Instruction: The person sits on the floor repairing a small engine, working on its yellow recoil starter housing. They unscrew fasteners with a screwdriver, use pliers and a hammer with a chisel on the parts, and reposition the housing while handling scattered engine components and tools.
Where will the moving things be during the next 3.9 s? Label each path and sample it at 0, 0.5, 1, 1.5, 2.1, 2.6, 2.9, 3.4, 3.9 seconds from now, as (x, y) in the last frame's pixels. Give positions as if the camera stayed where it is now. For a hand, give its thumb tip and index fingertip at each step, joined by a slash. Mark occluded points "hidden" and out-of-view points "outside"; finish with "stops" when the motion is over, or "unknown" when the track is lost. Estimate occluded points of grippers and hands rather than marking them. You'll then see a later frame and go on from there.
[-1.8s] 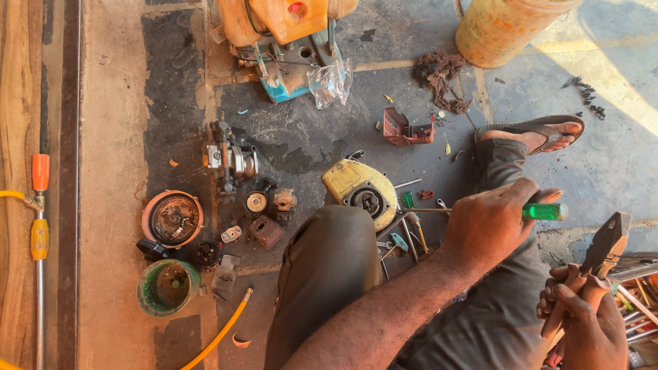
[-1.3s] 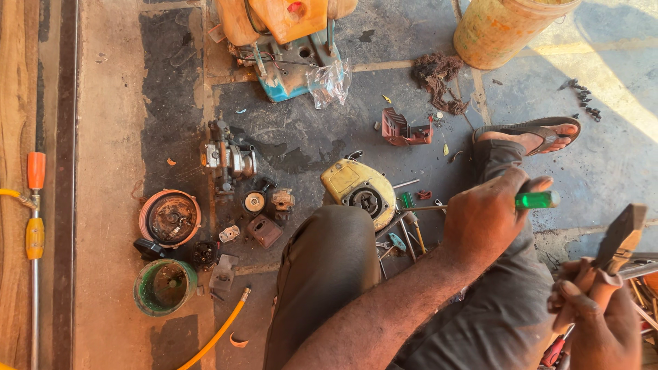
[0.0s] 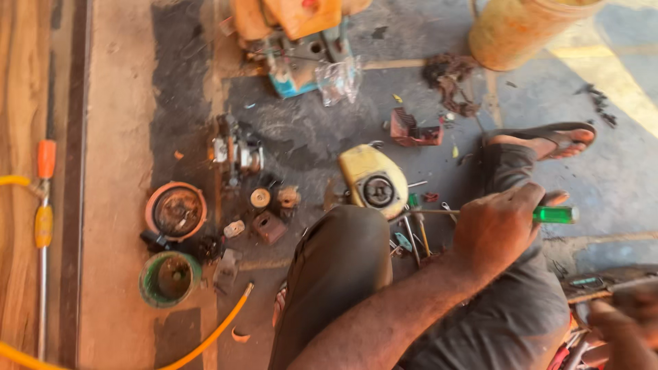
long green-handled screwdriver: (509, 214) (515, 214) (512, 210) (513, 207) (495, 193) (515, 222) (519, 236) (367, 293) (361, 290)
orange-handled pliers: (629, 313) (560, 274) (568, 277) (617, 266) (565, 243) (566, 275) (502, 264) (410, 247) (383, 268)
left hand: (561, 200)/(530, 206) (572, 209)/(538, 210) (568, 208)/(539, 207) (563, 203)/(535, 203) (544, 178)/(535, 177) (578, 217)/(540, 221) (571, 237)/(542, 229) (381, 255)/(371, 263) (344, 251)/(333, 259)
right hand: (570, 294)/(598, 279) (519, 291)/(531, 280) (529, 294)/(542, 284) (557, 281)/(584, 276) (551, 279)/(574, 267) (528, 299)/(540, 287) (487, 282)/(483, 268) (390, 257)/(414, 238) (385, 242)/(399, 227)

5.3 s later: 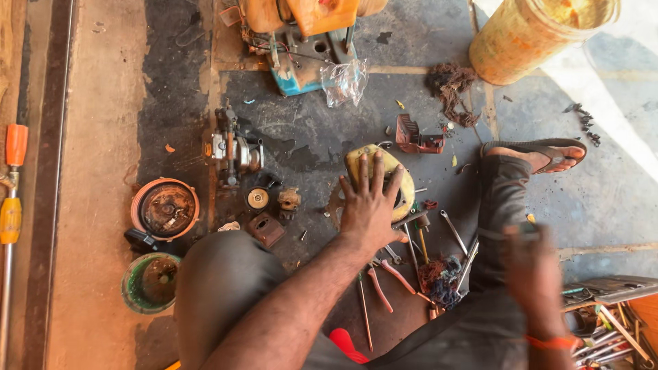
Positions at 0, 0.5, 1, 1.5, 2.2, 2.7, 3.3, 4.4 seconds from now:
yellow engine housing: (380, 183) (382, 183) (383, 184) (383, 184) (379, 189) (383, 188) (393, 190) (379, 184)
teal T-handle driver: (526, 234) (473, 216) (466, 215) (464, 201) (446, 236) (455, 217) (472, 228) (409, 257)
left hand: (404, 242)/(399, 164) (394, 220)/(403, 162) (396, 216)/(403, 165) (403, 221)/(404, 165) (401, 240)/(408, 181) (406, 240)/(410, 178) (418, 237)/(420, 181) (409, 207)/(388, 162)
right hand: (507, 228)/(521, 226) (463, 213)/(476, 207) (458, 213)/(474, 207) (455, 191)/(472, 207) (433, 234)/(450, 246) (436, 226)/(437, 229) (457, 233)/(462, 241) (391, 244)/(413, 238)

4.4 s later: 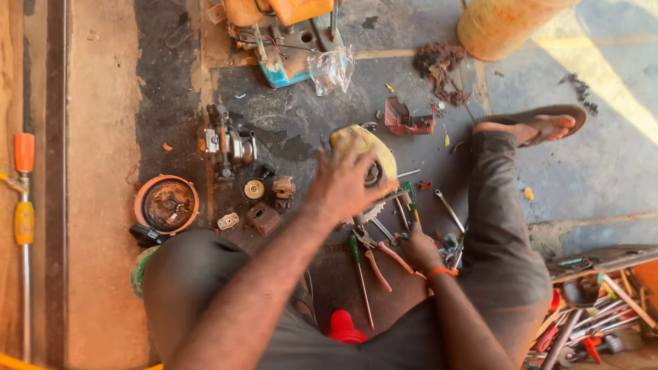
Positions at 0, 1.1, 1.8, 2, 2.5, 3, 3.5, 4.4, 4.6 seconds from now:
long green-handled screwdriver: (361, 275) (361, 275) (358, 281) (359, 276) (395, 249) (425, 171) (476, 205) (498, 216) (511, 211)
orange-handled pliers: (377, 253) (369, 257) (427, 211) (455, 222) (467, 225) (440, 211) (412, 197) (602, 250) (602, 252)
teal T-handle driver: (405, 237) (387, 229) stops
left hand: (396, 186)/(375, 143) (341, 152)/(315, 135) (365, 248)/(348, 249) (364, 250)/(347, 247) (406, 253)/(391, 235) (442, 154)/(433, 158) (514, 198)/(494, 203) (543, 225)/(538, 199) (557, 219)/(546, 207)
right hand: (386, 226)/(409, 219) (370, 241)/(381, 225) (429, 219)/(417, 211) (454, 236)/(440, 222) (445, 224)/(447, 211) (404, 186)/(401, 176) (399, 207)/(401, 203) (565, 239)/(565, 225) (575, 236)/(579, 220)

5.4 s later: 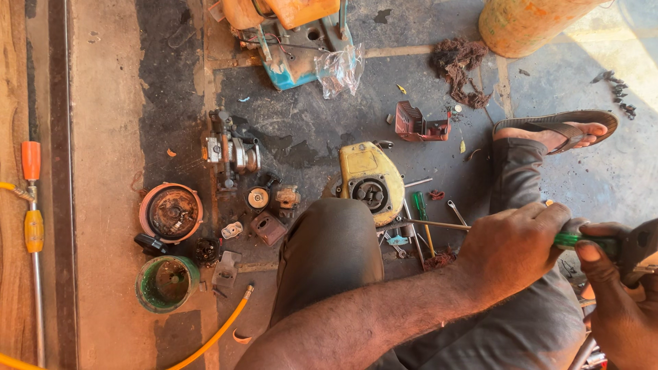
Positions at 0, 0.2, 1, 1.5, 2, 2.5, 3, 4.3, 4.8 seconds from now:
long green-handled screwdriver: (519, 234) (519, 232) (513, 229) (513, 230) (512, 230) (489, 225) (490, 219) (511, 230) (506, 235)
orange-handled pliers: (632, 272) (629, 268) (618, 263) (620, 263) (619, 263) (568, 273) (533, 316) (584, 316) (640, 292)
left hand: (570, 237)/(551, 231) (559, 233)/(546, 227) (555, 234)/(539, 223) (556, 235)/(541, 222) (558, 235)/(541, 224) (550, 218)/(530, 217) (545, 212)/(520, 209) (559, 234)/(546, 220) (543, 248)/(537, 225)
right hand: (582, 245)/(586, 236) (578, 243)/(583, 234) (571, 239)/(576, 228) (572, 240)/(577, 227) (571, 241)/(576, 228) (568, 265)/(549, 249) (531, 346)/(508, 289) (577, 338)/(572, 302) (582, 301)/(629, 262)

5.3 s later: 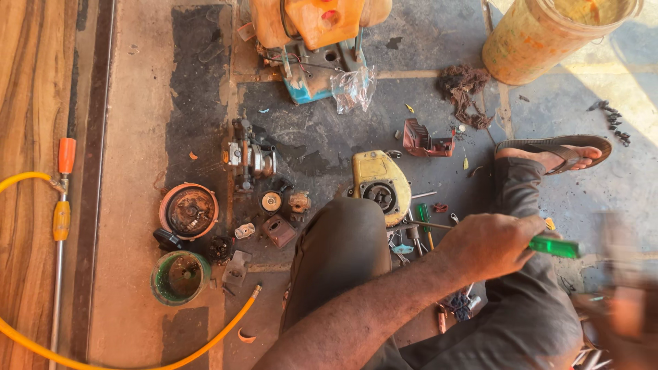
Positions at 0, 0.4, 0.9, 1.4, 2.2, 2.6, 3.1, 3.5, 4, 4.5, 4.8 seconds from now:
long green-handled screwdriver: (506, 238) (492, 234) (506, 240) (352, 147) (327, 161) (500, 206) (522, 239) (516, 230) (510, 229) (512, 225) (510, 217)
orange-handled pliers: (624, 288) (587, 302) (553, 316) (439, 217) (425, 219) (513, 265) (642, 283) (628, 262) (621, 260) (627, 244) (637, 275)
yellow engine housing: (380, 188) (380, 188) (380, 188) (389, 171) (375, 186) (369, 184) stops
left hand: (536, 250)/(535, 230) (541, 244)/(525, 231) (553, 254)/(537, 242) (407, 161)/(394, 131) (387, 170)/(357, 149) (537, 225)/(523, 203) (563, 255)/(551, 242) (562, 243)/(540, 231) (562, 238)/(529, 231) (558, 225)/(526, 227) (550, 221)/(525, 214)
right hand: (571, 296)/(605, 286) (554, 280)/(569, 270) (528, 303)/(520, 299) (427, 210)/(418, 201) (413, 208)/(401, 217) (489, 262)/(484, 262) (594, 261)/(596, 265) (581, 242)/(588, 256) (567, 236)/(570, 240) (588, 241)/(585, 240) (594, 297)/(607, 279)

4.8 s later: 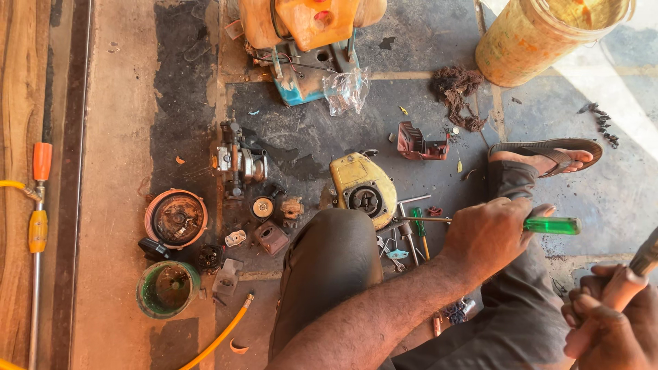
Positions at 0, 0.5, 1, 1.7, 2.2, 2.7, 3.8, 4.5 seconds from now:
long green-handled screwdriver: (504, 223) (495, 227) (498, 226) (500, 226) (502, 215) (503, 210) (504, 219) (499, 231)
orange-handled pliers: (627, 280) (619, 275) (611, 283) (603, 289) (639, 289) (608, 252) hidden (531, 310)
left hand: (544, 228)/(519, 220) (540, 225)/(511, 223) (546, 223)/(517, 222) (547, 227)/(520, 222) (539, 225)/(523, 206) (536, 217)/(520, 200) (548, 216)/(519, 216) (547, 227)/(515, 230)
right hand: (586, 301)/(598, 284) (580, 302)/(594, 284) (574, 310)/(588, 294) (569, 312)/(581, 298) (600, 307)/(614, 286) (580, 279)/(597, 256) (520, 287)/(536, 269) (489, 322)/(506, 314)

